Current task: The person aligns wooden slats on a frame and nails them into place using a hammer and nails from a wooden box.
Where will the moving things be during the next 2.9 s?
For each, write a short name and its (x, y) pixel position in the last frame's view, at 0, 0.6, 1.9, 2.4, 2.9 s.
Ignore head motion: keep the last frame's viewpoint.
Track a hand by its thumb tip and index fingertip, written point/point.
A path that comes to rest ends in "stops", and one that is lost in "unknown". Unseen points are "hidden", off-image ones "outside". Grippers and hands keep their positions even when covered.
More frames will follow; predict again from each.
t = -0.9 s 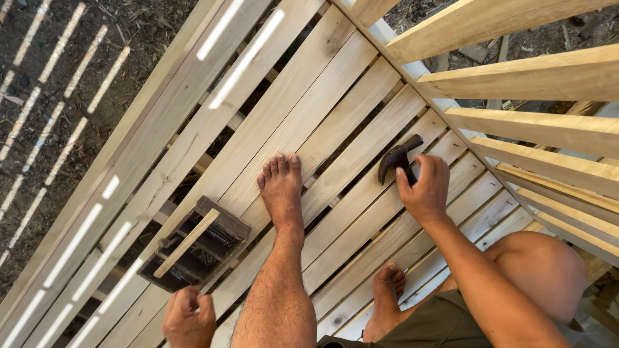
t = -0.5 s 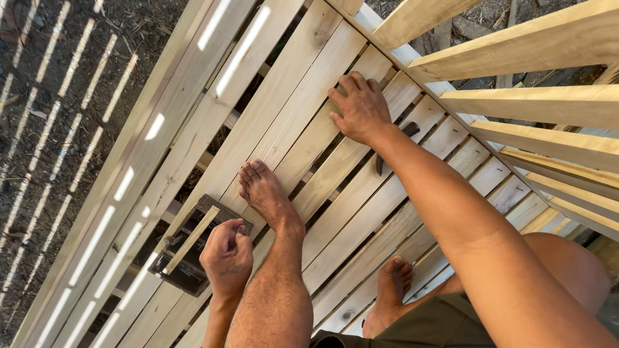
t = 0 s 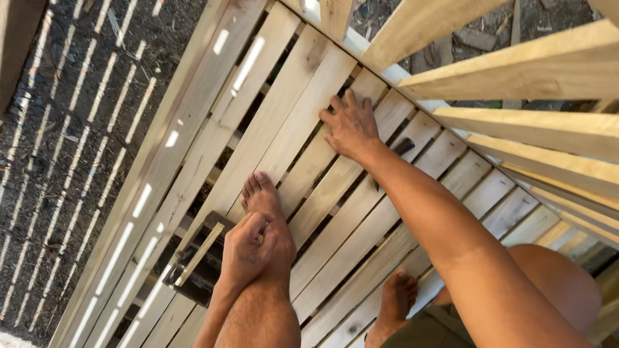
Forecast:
left hand: (270, 224)/(269, 218) (260, 220)/(259, 217) (215, 226)/(216, 219) (215, 225)/(214, 228) (219, 224)/(221, 220)
right hand: (325, 133)/(323, 111) (332, 107)/(312, 76) (331, 101)/(308, 91) stops

